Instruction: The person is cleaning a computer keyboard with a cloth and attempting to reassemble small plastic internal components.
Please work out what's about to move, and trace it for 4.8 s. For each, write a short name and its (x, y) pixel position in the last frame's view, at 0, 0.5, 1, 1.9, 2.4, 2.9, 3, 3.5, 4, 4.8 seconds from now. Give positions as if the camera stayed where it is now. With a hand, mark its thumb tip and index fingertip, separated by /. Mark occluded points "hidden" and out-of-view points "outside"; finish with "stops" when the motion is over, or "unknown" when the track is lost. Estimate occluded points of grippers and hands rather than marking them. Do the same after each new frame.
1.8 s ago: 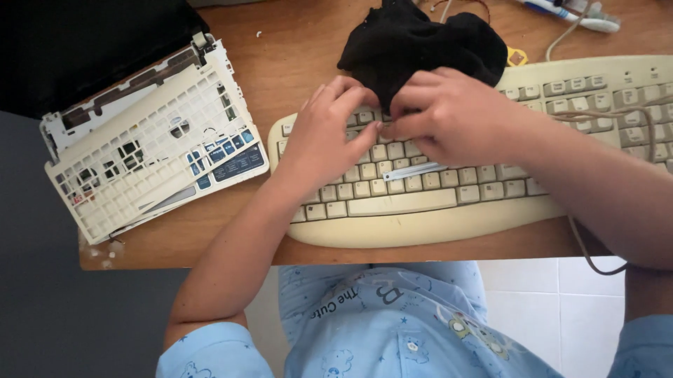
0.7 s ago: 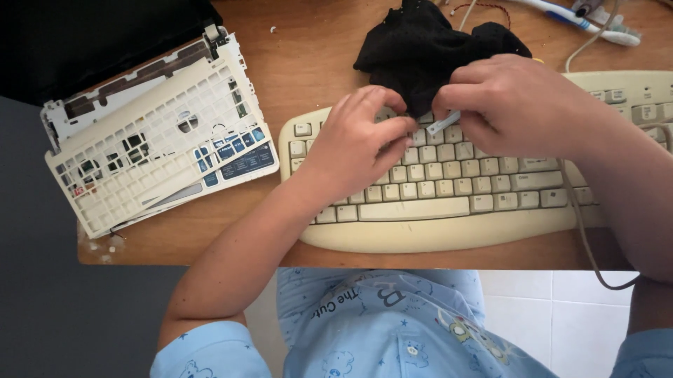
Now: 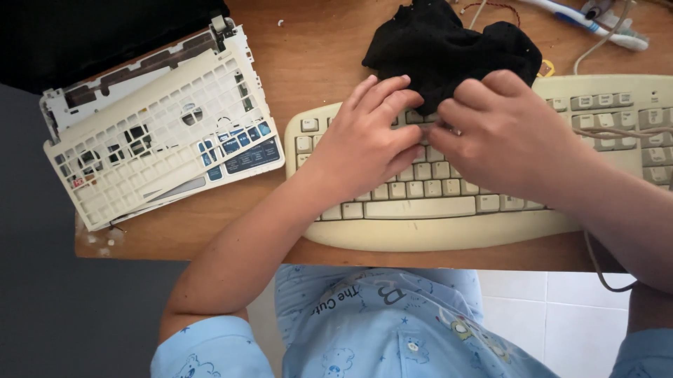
left hand: (422, 145)/(410, 140) (422, 146)/(408, 142) (421, 148)/(406, 143) (420, 148)/(416, 139) (421, 145)/(417, 137) (421, 145)/(413, 139) (420, 145)/(416, 137) (421, 146)/(415, 139) (418, 142)/(418, 130) (420, 140)/(422, 126)
right hand: (443, 119)/(457, 142) (455, 124)/(462, 142) (459, 121)/(463, 143) (469, 124)/(468, 136) (462, 126)/(463, 139) (450, 124)/(461, 145) (458, 123)/(463, 145) (475, 133)/(457, 132) (476, 132)/(444, 128) (464, 129)/(452, 126)

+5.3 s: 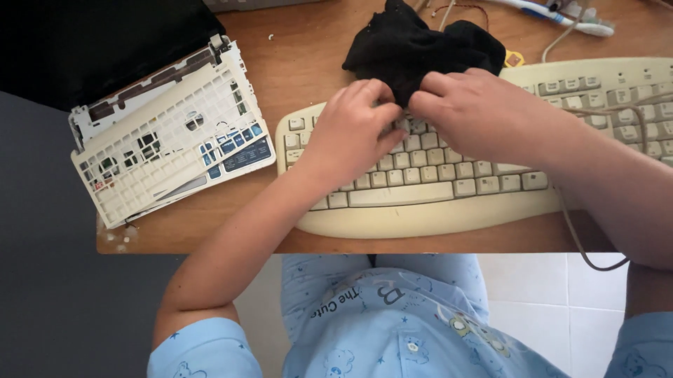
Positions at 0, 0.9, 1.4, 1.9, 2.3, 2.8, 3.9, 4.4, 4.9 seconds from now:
right hand: (443, 120)/(430, 118) (446, 116)/(443, 129) (439, 118)/(445, 131) (419, 107)/(425, 118) (420, 114)/(431, 126) (425, 107)/(443, 131) (435, 116)/(440, 132) (440, 124)/(444, 135) (438, 126)/(438, 130)

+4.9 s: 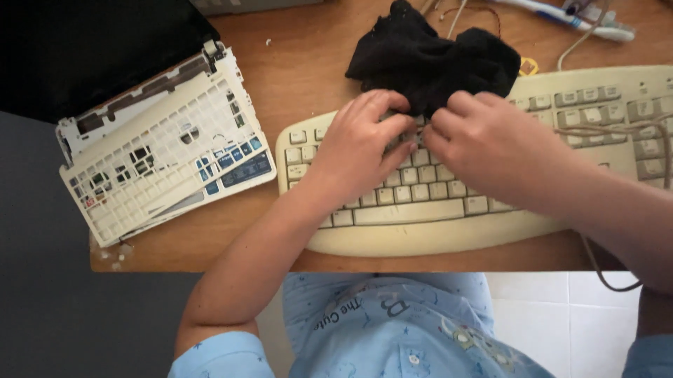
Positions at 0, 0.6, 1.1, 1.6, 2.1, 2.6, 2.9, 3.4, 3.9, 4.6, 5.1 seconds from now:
black cloth: (431, 62) (431, 62) (431, 62) (431, 62) (431, 62) (431, 62) (431, 62) (431, 62) (431, 62) (431, 62) (411, 38)
small beige keycap: hidden hidden hidden hidden hidden hidden hidden hidden hidden (395, 105) (383, 96)
left hand: (412, 144)/(408, 132) (411, 144)/(410, 131) (414, 142)/(406, 133) (411, 143)/(408, 129) (411, 143)/(406, 135) (416, 145)/(409, 130) (416, 141)/(409, 130) (414, 144)/(408, 133) (415, 146)/(411, 132) (393, 109)/(397, 97) (383, 111)/(381, 84)
right hand: (449, 143)/(448, 147) (442, 142)/(442, 145) (433, 144)/(438, 148) (450, 145)/(447, 141) (447, 131)/(447, 137) (446, 139)/(447, 146) (448, 139)/(452, 151) (445, 137)/(440, 129) (445, 136)/(443, 130) (418, 216)/(417, 172) (451, 52)/(445, 19)

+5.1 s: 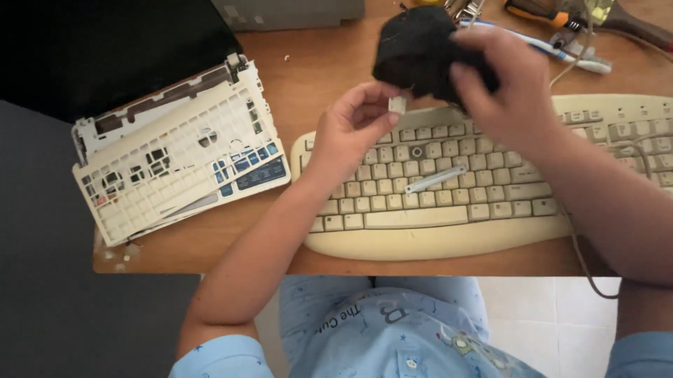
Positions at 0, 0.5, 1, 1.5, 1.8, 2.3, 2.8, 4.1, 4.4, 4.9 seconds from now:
black cloth: (426, 55) (395, 93) (436, 57) (453, 63) (449, 64) (447, 65) (443, 65) (456, 50) (466, 54) (466, 54)
pale blue flat strip tool: (435, 180) (435, 180) (435, 180) (435, 180) (435, 180) (435, 180) (435, 180) (435, 180) (421, 181) (463, 112)
small beige keycap: (397, 105) (415, 121) (419, 129) (426, 146) (422, 146) (423, 144) (424, 146) (419, 148) (424, 147) (433, 145)
left hand: (398, 118)/(396, 94) (414, 137)/(379, 78) (419, 141)/(399, 68) (423, 148)/(431, 139) (420, 150)/(427, 138) (418, 149)/(425, 139) (426, 145)/(427, 143) (420, 142)/(416, 124) (417, 138)/(416, 124) (433, 141)/(413, 113)
right hand: (462, 68)/(457, 39) (434, 101)/(429, 90) (494, 35)/(491, 46) (505, 19)/(517, 49) (495, 17)/(490, 45) (482, 31)/(471, 42) (477, 37)/(463, 36) (481, 54)/(500, 39) (447, 181)/(430, 170) (478, 110)/(464, 112)

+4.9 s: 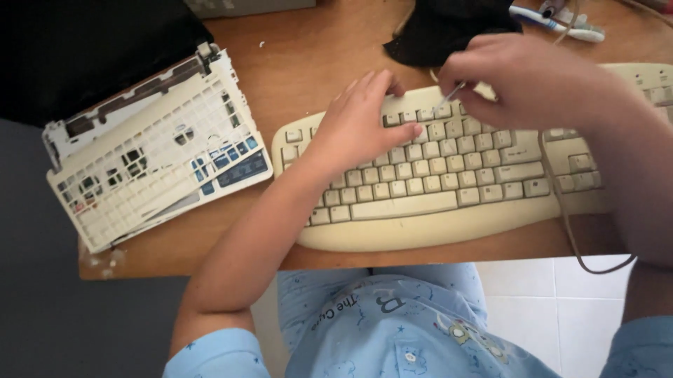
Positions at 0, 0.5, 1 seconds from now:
right hand: (465, 94)/(451, 96) (428, 108)/(441, 126) (450, 109)/(465, 129)

